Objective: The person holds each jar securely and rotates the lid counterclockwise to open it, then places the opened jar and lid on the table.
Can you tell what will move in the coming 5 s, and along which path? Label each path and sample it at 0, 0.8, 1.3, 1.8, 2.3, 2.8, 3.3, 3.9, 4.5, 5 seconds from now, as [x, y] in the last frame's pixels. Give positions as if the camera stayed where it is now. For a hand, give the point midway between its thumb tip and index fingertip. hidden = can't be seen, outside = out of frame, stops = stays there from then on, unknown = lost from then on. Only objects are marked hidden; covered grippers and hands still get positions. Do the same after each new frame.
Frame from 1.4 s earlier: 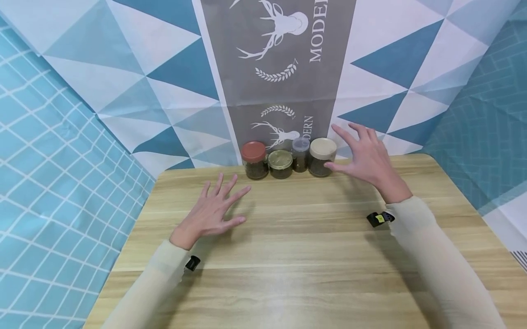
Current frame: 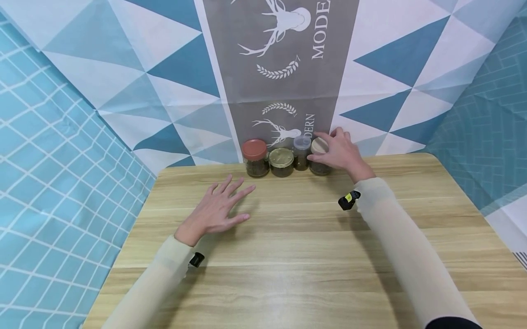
clear jar with dark spices: [320, 164] [320, 165] [321, 165] [320, 165] [322, 158] [319, 157] [316, 157] [308, 160] [297, 170] [289, 180]
beige round jar lid: [320, 146] [319, 148] [319, 149] [320, 149] [321, 140] [323, 141] [323, 144] [321, 152] [312, 163] [304, 172]
left hand: [246, 202] [247, 202] [246, 203] [246, 202] [244, 201] [242, 201] [239, 199] [243, 186] [265, 180] [281, 181]
right hand: [308, 144] [309, 149] [309, 151] [309, 150] [310, 141] [313, 141] [313, 143] [308, 150] [299, 160] [290, 171]

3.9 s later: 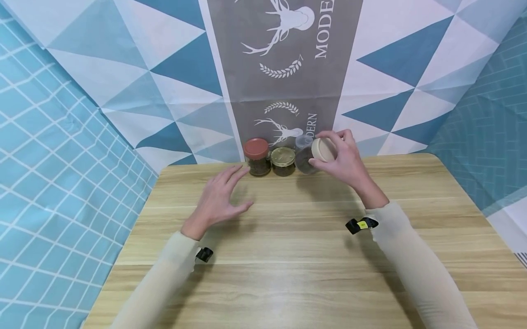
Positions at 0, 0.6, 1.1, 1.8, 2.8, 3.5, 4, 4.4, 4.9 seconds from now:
clear jar with dark spices: [310, 159] [300, 169] [291, 179] [286, 186] [282, 185] [280, 188] [282, 189] [282, 190] [284, 201]
beige round jar lid: [324, 151] [314, 162] [307, 170] [297, 180] [294, 178] [292, 182] [295, 184] [295, 184] [295, 193]
left hand: [245, 185] [267, 179] [283, 180] [286, 185] [283, 186] [279, 189] [282, 190] [283, 191] [287, 202]
right hand: [311, 149] [301, 159] [293, 170] [281, 181] [283, 174] [283, 177] [281, 182] [281, 182] [281, 195]

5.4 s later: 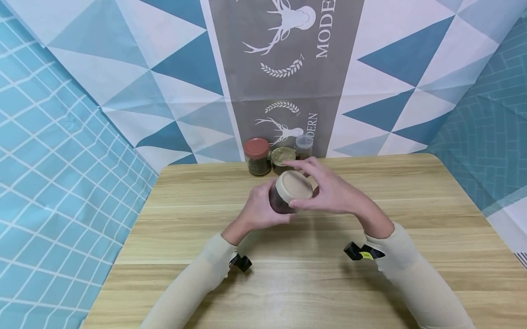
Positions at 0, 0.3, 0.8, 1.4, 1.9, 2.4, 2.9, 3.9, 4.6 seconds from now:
right hand: [283, 184] [291, 172] [283, 186] [284, 191] [285, 200] [288, 171] [286, 174] [283, 196] [285, 201]

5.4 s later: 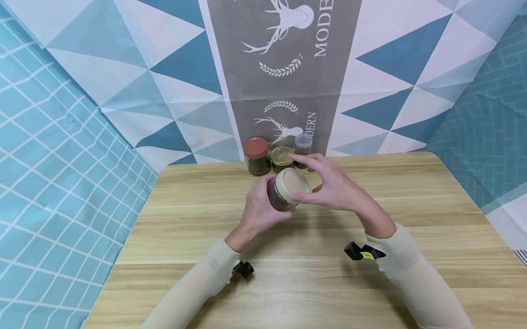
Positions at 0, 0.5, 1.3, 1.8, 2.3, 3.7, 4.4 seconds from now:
clear jar with dark spices: [281, 194] [282, 195] [287, 208] [287, 206] [281, 193] [288, 205] [289, 205]
beige round jar lid: [292, 185] [296, 189] [298, 200] [298, 197] [291, 183] [297, 196] [299, 194]
left hand: [281, 194] [284, 196] [294, 209] [292, 209] [284, 194] [293, 206] [293, 205]
right hand: [286, 177] [280, 190] [286, 209] [279, 202] [287, 173] [283, 201] [285, 198]

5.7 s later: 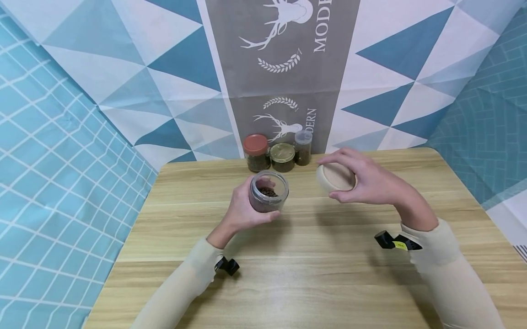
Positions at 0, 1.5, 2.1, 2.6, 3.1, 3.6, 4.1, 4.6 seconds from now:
clear jar with dark spices: [268, 192] [269, 188] [270, 188] [272, 189] [272, 187] [274, 189] [280, 192] [284, 194]
beige round jar lid: [335, 178] [315, 215] stops
left hand: [270, 197] [271, 192] [273, 193] [274, 193] [274, 192] [276, 193] [281, 195] [285, 198]
right hand: [321, 182] [305, 217] [304, 227] [302, 227] [303, 213] [303, 180] [296, 165] [279, 181]

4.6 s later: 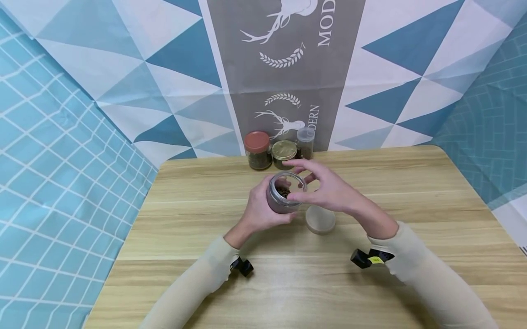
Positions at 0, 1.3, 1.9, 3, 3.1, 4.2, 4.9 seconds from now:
clear jar with dark spices: [286, 193] [291, 190] [294, 187] [319, 178] [318, 179] [316, 186] [316, 186]
left hand: [287, 197] [292, 195] [289, 191] [252, 182] [252, 182] [257, 185] [258, 186]
right hand: [281, 180] [276, 190] [283, 183] [308, 171] [308, 172] [305, 180] [298, 170]

